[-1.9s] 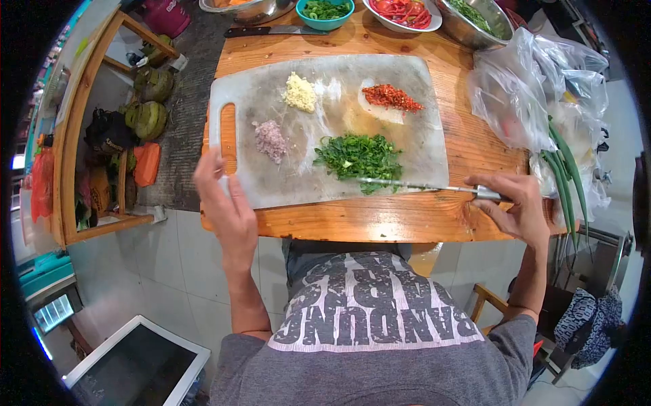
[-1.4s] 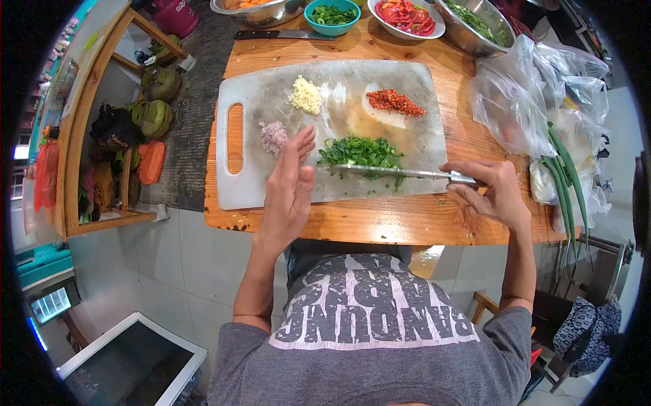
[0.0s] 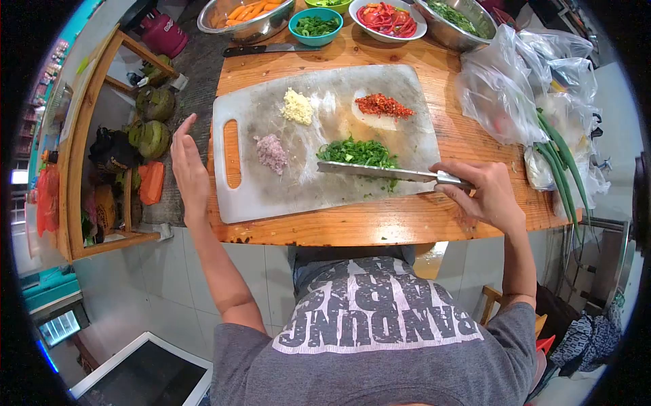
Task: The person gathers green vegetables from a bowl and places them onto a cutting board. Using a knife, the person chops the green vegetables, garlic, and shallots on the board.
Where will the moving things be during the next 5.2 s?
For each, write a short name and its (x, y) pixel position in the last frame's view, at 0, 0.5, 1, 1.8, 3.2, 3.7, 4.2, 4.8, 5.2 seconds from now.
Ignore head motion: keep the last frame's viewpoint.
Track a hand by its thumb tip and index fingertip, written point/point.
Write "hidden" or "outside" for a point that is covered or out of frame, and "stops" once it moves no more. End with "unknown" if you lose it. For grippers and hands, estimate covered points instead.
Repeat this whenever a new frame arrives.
white plastic cutting board: (325, 141) (325, 141) (325, 141) (325, 141) (322, 168) stops
steel cleaver: (390, 174) (400, 187) (385, 171) (370, 163) (378, 192) (383, 170) (352, 161) (362, 141) (361, 132)
left hand: (190, 134)/(195, 116) (211, 92)/(209, 74) (210, 94)/(204, 77) (305, 32)/(309, 26) (222, 197)/(217, 181) (221, 183)/(214, 162) (326, 50)/(322, 22) (342, 60)/(336, 37) (338, 56)/(329, 37)
right hand: (443, 190)/(441, 170) (450, 205)/(453, 186) (438, 181)/(439, 162) (402, 234)/(412, 185) (434, 241)/(423, 198) (438, 221)/(424, 177) (397, 199)/(381, 154) (418, 166)/(400, 131) (415, 145)/(404, 118)

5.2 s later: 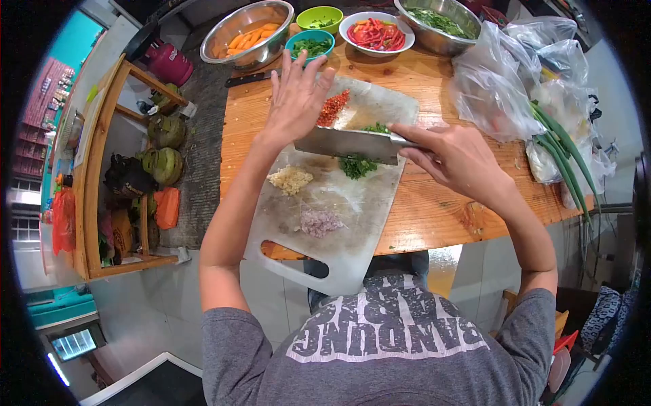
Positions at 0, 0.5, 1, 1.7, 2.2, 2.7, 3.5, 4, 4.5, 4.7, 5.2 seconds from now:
steel cleaver: (358, 145) (352, 157) (357, 158) (352, 148) (356, 142) (358, 138) (360, 130) (358, 113) (360, 126) (360, 133) (357, 137)
left hand: (330, 75)/(322, 58) (330, 78)/(323, 58) (328, 85)/(316, 59) (326, 69)/(312, 50) (327, 79)/(307, 53) (324, 79)/(305, 58) (335, 116)/(323, 114) (339, 120)/(326, 114) (340, 128)/(328, 126) (339, 139)/(328, 135) (336, 145)/(325, 142)
right hand: (410, 152)/(397, 128) (400, 182)/(390, 148) (399, 172)/(385, 144) (403, 162)/(391, 135) (402, 154)/(395, 129) (398, 143)/(403, 125) (380, 129)/(383, 120) (370, 114)/(384, 104) (373, 125)/(385, 115) (373, 134)/(388, 124) (369, 140)/(382, 130)

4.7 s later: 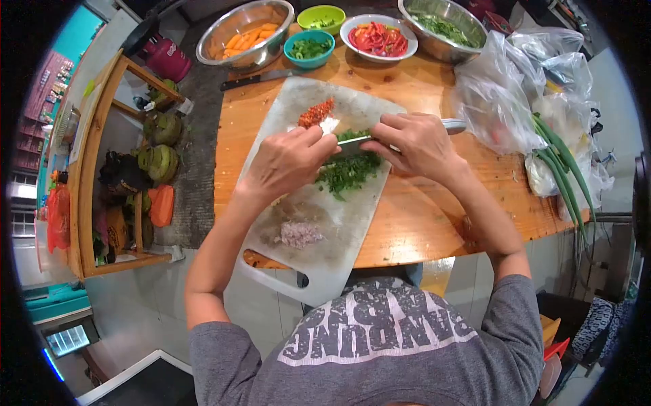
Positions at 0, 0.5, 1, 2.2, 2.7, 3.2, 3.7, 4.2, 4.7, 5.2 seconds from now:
steel cleaver: (354, 145) (350, 148) (347, 121) (346, 148) (344, 130) (341, 142) (347, 130) (356, 134) (352, 123) (350, 140)
left hand: (332, 150)/(321, 146) (329, 156)/(318, 153) (325, 126)/(312, 123) (327, 152)/(312, 150) (326, 132)/(314, 129) (321, 146)/(312, 140) (330, 129)/(319, 126) (337, 134)/(327, 131) (334, 122)/(324, 120) (334, 147)/(323, 142)
right hand: (367, 146)/(383, 136) (363, 152)/(377, 142) (359, 121)/(375, 109) (359, 146)/(374, 134) (356, 127)/(370, 117) (353, 138)/(366, 126) (360, 125)/(372, 113) (368, 130)/(380, 119) (363, 120)/(375, 109) (365, 139)/(379, 128)

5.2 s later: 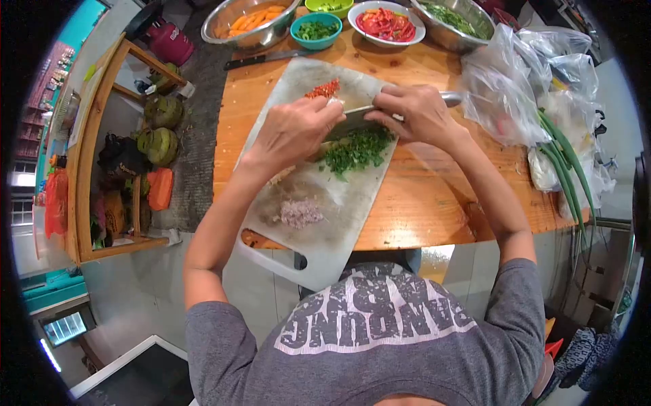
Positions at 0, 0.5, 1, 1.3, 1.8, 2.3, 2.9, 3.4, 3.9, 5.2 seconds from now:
white plastic cutting board: (320, 171) (320, 171) (320, 171) (320, 171) (320, 171) (320, 171) (320, 171) (320, 171) (320, 171) (306, 161)
steel cleaver: (356, 119) (361, 129) (359, 116) (362, 120) (357, 125) (362, 140) (362, 128) (362, 114) (372, 128) (368, 101)
left hand: (339, 125)/(329, 120) (337, 133)/(329, 129) (338, 114)/(327, 111) (340, 119)/(329, 117) (337, 130)/(327, 126) (336, 142)/(328, 135) (338, 125)/(327, 120) (341, 117)/(330, 112) (349, 146)/(334, 136) (256, 229)/(199, 204)
right hand: (371, 118)/(386, 109) (374, 134)/(391, 124) (371, 118)/(385, 109) (374, 119)/(387, 110) (371, 124)/(385, 115) (374, 145)/(391, 140) (374, 131)/(392, 126) (373, 115)/(385, 105) (386, 124)/(392, 110) (400, 92)/(405, 83)

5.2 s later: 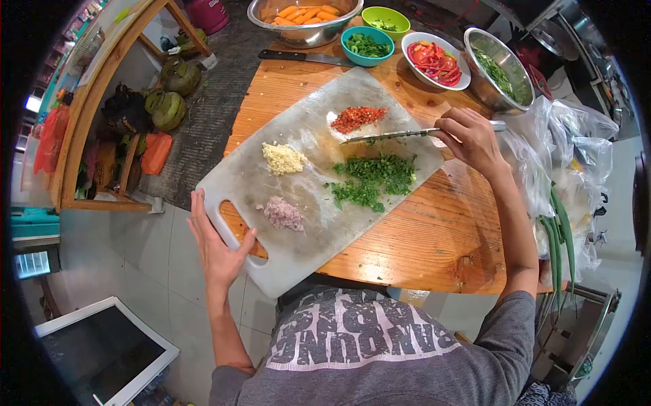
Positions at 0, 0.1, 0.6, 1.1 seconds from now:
left hand: (250, 231)/(199, 188) (245, 225)/(195, 180) (237, 218)/(195, 169) (239, 218)/(197, 171)
right hand: (435, 136)/(442, 129) (433, 143)/(440, 135) (434, 146)/(442, 140) (428, 147)/(436, 141)

